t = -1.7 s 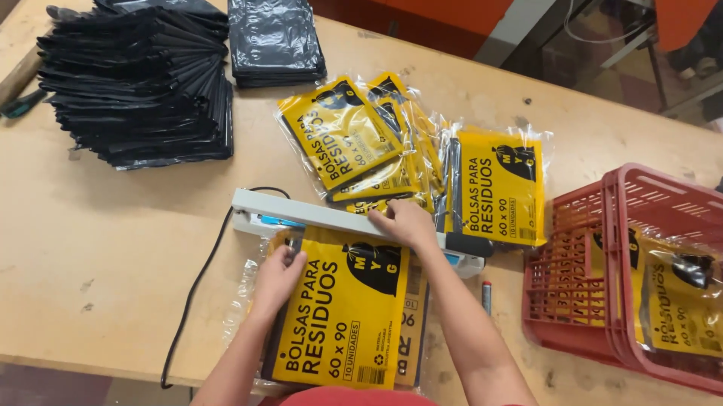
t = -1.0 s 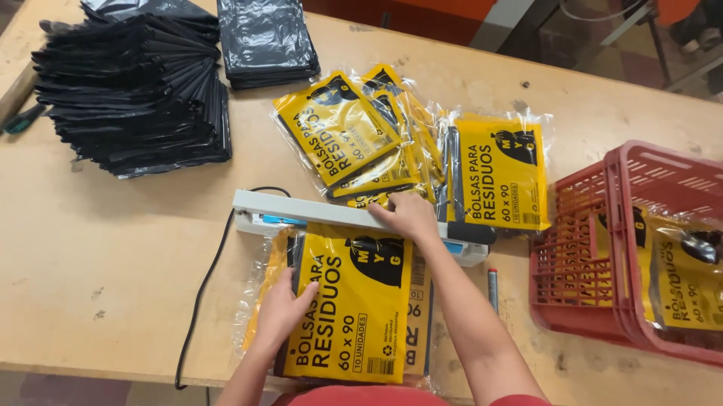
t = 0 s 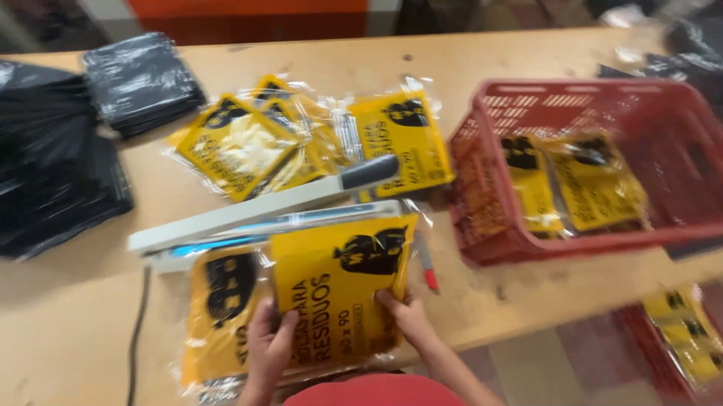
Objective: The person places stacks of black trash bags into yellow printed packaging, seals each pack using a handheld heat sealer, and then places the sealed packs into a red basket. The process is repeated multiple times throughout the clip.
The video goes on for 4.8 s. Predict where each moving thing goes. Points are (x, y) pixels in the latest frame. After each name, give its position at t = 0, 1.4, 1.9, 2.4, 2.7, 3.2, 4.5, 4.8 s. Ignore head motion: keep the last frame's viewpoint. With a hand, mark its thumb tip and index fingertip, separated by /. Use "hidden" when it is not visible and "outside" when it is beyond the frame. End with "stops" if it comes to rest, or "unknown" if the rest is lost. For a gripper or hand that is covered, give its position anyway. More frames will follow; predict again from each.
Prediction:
white heat sealer arm with black handle: (269, 204) (269, 204) (269, 204) (269, 204) (269, 204) (269, 204) (279, 225) (280, 226)
yellow 60x90 trash bag pack: (337, 291) (536, 185) stops
yellow 60x90 trash bag pack: (398, 141) (394, 148) (446, 95) (346, 301) (287, 303) (294, 306) stops
right hand: (379, 292)/(379, 284) (426, 107)/(426, 111) (458, 51)/(461, 65) (379, 210)/(391, 228) (341, 252)/(348, 260) (342, 236)/(350, 226) (267, 213)/(295, 212) (267, 212)/(295, 212)

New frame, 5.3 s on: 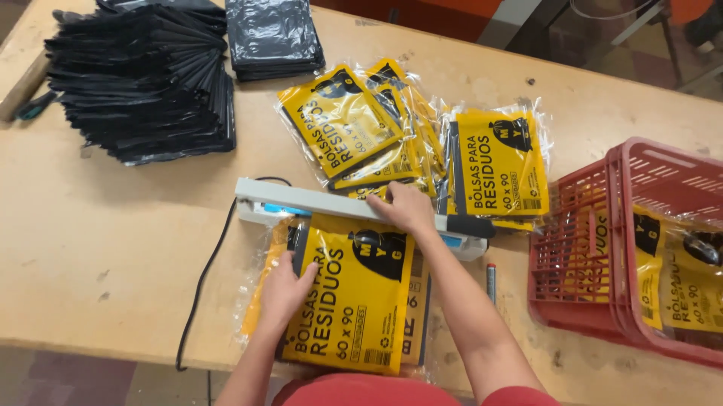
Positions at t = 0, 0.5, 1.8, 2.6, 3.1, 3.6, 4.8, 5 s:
white heat sealer arm with black handle: (364, 209) (382, 189) (346, 198) (346, 198) (346, 198) (346, 198) (383, 198) (369, 209)
yellow 60x90 trash bag pack: (348, 293) (350, 282) (646, 271) stops
yellow 60x90 trash bag pack: (497, 164) (497, 164) (497, 164) (557, 127) (507, 267) (351, 297) stops
left hand: (318, 265)/(300, 260) (315, 270)/(314, 266) (399, 301)/(401, 292) (378, 295)/(377, 289) (379, 307)/(380, 274) (312, 275)/(310, 261) (305, 217)/(306, 221) (304, 218)/(305, 223)
right hand: (365, 195)/(385, 204) (426, 233)/(426, 215) (555, 136)/(570, 125) (587, 85)/(590, 105) (630, 196)/(653, 213) (419, 284)/(420, 291) (379, 181)/(401, 189) (377, 197)/(395, 212)

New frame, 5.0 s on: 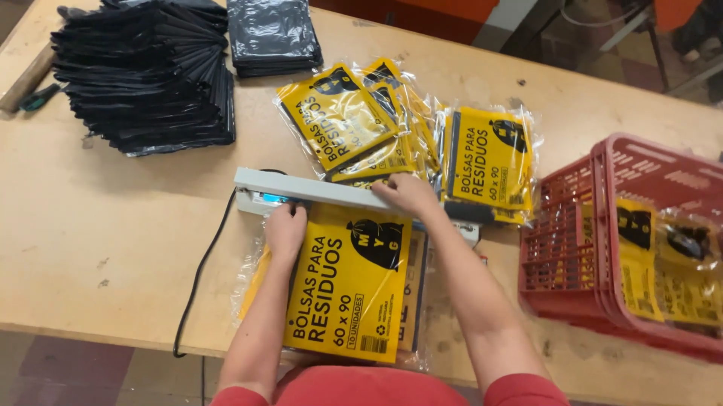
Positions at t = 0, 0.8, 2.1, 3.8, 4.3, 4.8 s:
yellow 60x90 trash bag pack: (348, 282) (343, 288) (364, 287) (631, 256) stops
left hand: (301, 206)/(302, 212) (318, 248)/(301, 246) (323, 274)/(330, 276) (381, 266)/(386, 270) unknown
right hand: (371, 185)/(389, 200) (368, 188)/(385, 200) (415, 281)/(425, 266) outside (516, 130)/(532, 125) (549, 140)/(541, 147)

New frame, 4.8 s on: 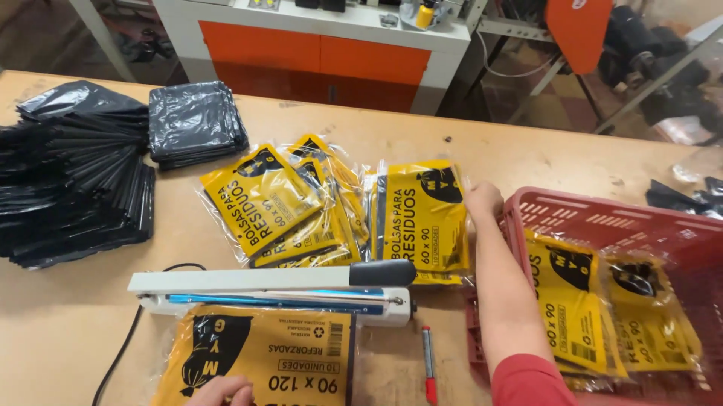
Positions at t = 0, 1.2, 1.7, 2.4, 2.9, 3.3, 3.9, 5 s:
yellow 60x90 trash bag pack: (425, 220) outside (269, 384) (280, 375) (283, 377) (277, 382) (276, 382) (289, 381)
left hand: (250, 389)/(259, 387) outside/(166, 403) (214, 355)/(211, 349) (213, 311)/(218, 313) (211, 309)/(217, 315) (215, 322)/(220, 327) (219, 342)/(214, 340) (221, 380)/(226, 374)
right hand: (475, 193)/(471, 200) outside (341, 355)/(348, 348) (331, 310)/(332, 308) (279, 276)/(306, 287) (278, 278)/(306, 286) (281, 275)/(307, 283) (331, 339)/(353, 320)

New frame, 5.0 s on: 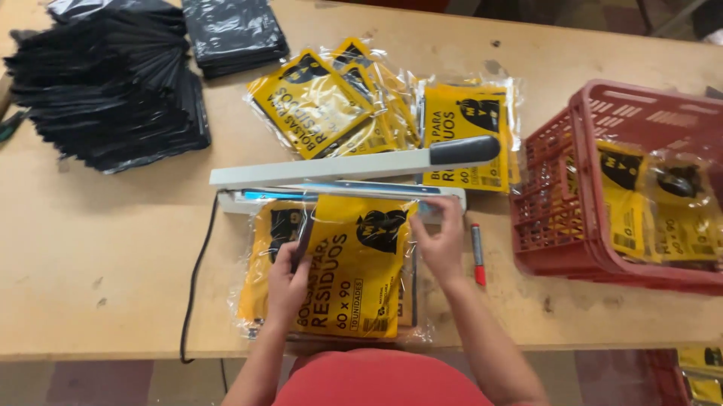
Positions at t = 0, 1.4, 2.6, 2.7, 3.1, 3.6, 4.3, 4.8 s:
yellow 60x90 trash bag pack: (355, 266) (583, 263) (615, 192) stops
yellow 60x90 trash bag pack: (465, 135) (465, 135) (462, 133) (467, 134) (498, 93) (429, 168) (332, 274) (332, 272)
left hand: (308, 257)/(311, 251) (322, 219)/(331, 221) (346, 287)/(355, 291) (353, 283)/(359, 290) (349, 289)/(352, 297) (336, 289)/(340, 255) (288, 250)/(284, 248) (282, 248)/(281, 247)
right hand: (405, 221)/(423, 206) (716, 262)/outside (474, 134)/(490, 135) (496, 132)/(496, 136) (533, 60)/(536, 66) unknown

